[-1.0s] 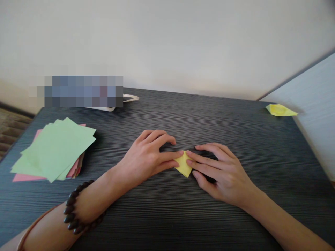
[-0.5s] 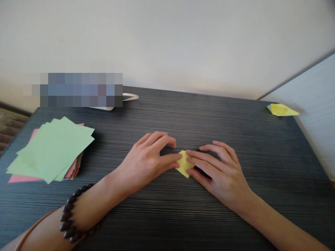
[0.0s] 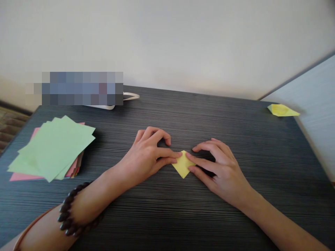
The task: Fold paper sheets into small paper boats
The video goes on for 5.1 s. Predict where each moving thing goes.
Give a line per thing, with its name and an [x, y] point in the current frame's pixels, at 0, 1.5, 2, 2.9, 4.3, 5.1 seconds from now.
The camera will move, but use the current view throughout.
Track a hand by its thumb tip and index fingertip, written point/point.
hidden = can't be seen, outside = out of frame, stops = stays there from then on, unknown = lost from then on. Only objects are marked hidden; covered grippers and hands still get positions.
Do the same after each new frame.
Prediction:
yellow folded paper sheet: [183, 165] [182, 163] [183, 163] [184, 163] [186, 158] [187, 158]
left hand: [174, 159]/[181, 156] [185, 170]/[175, 160] [184, 171]/[171, 162] [185, 172]/[171, 164] [182, 166]/[183, 160] [178, 157]/[178, 156]
right hand: [194, 167]/[187, 157] [193, 164]/[185, 152] [196, 161]/[191, 159] [197, 162]/[187, 155] [197, 164]/[191, 161] [196, 156]/[196, 157]

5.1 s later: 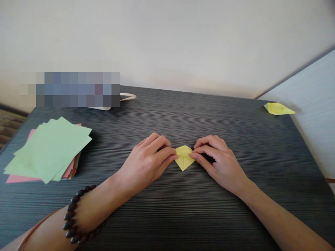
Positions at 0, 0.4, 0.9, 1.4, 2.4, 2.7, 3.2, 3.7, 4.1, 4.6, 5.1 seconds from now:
left hand: [175, 156]/[175, 156] [175, 153]/[173, 154] [174, 154]/[170, 154] [173, 152]/[180, 149] [172, 152]/[180, 151] [184, 153]/[180, 150] [182, 152]/[183, 147] [177, 149]/[185, 148] [173, 150]/[185, 148] [173, 154]/[186, 148] [176, 153]/[181, 149]
right hand: [193, 155]/[193, 156] [194, 153]/[196, 155] [190, 152]/[196, 155] [191, 152]/[197, 152] [194, 154]/[196, 151] [194, 153]/[195, 151] [196, 153]/[192, 150] [196, 154]/[187, 152] [196, 155]/[186, 152] stops

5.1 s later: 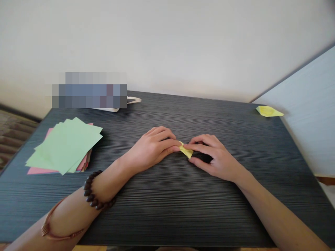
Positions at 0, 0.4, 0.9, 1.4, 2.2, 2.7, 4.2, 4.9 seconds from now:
yellow folded paper sheet: [185, 151] [184, 152] [182, 159] stops
left hand: [177, 150]/[181, 146] [177, 149]/[174, 152] [178, 155]/[176, 154] [173, 157]/[179, 157] [175, 158]/[173, 160] [184, 164]/[169, 160] [183, 163]/[174, 157] [182, 164]/[169, 158]
right hand: [192, 157]/[184, 148] [190, 154]/[190, 160] [189, 157]/[186, 154] [195, 160]/[183, 158] [193, 162]/[183, 160] [200, 164]/[188, 161] [194, 163]/[186, 158] [201, 162]/[190, 158]

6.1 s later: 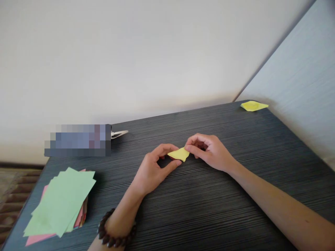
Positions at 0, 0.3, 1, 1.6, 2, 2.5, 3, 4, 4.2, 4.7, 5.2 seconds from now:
yellow folded paper sheet: [180, 154] [180, 153] [183, 165] [184, 159] [182, 154] [182, 155] [183, 158] [183, 158] [182, 157] [181, 153] [179, 148]
left hand: [179, 161]/[178, 151] [177, 159]/[176, 149] [185, 163]/[180, 158] [186, 172]/[178, 155] [182, 161]/[181, 150] [182, 161]/[181, 148] [182, 163]/[179, 151] [183, 163]/[174, 153] [182, 161]/[172, 151] [183, 167]/[174, 147] [179, 156]/[179, 150]
right hand: [186, 149]/[186, 150] [187, 154]/[185, 152] [189, 170]/[187, 163] [191, 161]/[188, 155] [189, 159]/[185, 151] [188, 157]/[185, 148] [190, 159]/[183, 149] [189, 159]/[184, 149] [189, 156]/[185, 149] [190, 156]/[186, 149] [186, 157]/[181, 149]

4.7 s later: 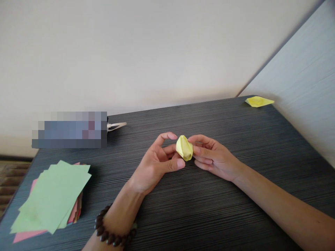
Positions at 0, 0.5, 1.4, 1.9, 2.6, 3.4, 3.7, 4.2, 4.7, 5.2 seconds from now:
yellow folded paper sheet: [184, 148] [182, 142] [184, 153] [185, 153] [182, 157] [184, 156] [185, 157] [186, 156] stops
left hand: [187, 162]/[177, 141] [182, 151]/[182, 145] [190, 161]/[181, 148] [190, 162]/[187, 153] [190, 163]/[181, 149] [182, 153]/[179, 153] [183, 153]/[182, 156] [183, 155]/[183, 154] [180, 150]/[180, 150] [182, 152]/[181, 149]
right hand: [194, 151]/[190, 143] [189, 152]/[183, 143] [188, 149]/[185, 149] [190, 149]/[187, 150] [187, 156]/[186, 157] [189, 152]/[187, 154] [188, 156]/[187, 156] [189, 154]/[187, 153] [190, 152]/[188, 152] [191, 151]/[189, 151]

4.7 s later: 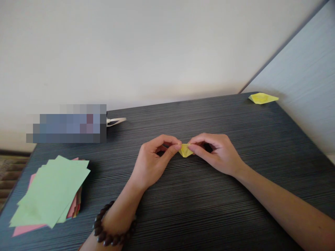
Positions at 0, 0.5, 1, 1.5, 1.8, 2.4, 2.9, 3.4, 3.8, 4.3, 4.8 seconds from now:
yellow folded paper sheet: [185, 150] [186, 150] [184, 142] [180, 135] [179, 137] [177, 142] [182, 145] [182, 148] [185, 149] [185, 152] [185, 154]
left hand: [180, 147]/[181, 146] [183, 149]/[181, 145] [174, 142]/[174, 141] [166, 133]/[164, 134] [171, 137]/[166, 133] [179, 144]/[172, 141] [182, 147]/[179, 140] [182, 153]/[182, 148] [185, 155]/[186, 150] [177, 151]/[181, 146] [177, 155]/[184, 160]
right hand: [190, 148]/[188, 149] [192, 148]/[189, 148] [197, 142]/[194, 141] [200, 136]/[198, 135] [198, 137]/[197, 137] [195, 144]/[194, 141] [188, 147]/[190, 148] [188, 152]/[188, 150] [190, 152]/[191, 152] [191, 150]/[196, 157] [189, 151]/[192, 152]

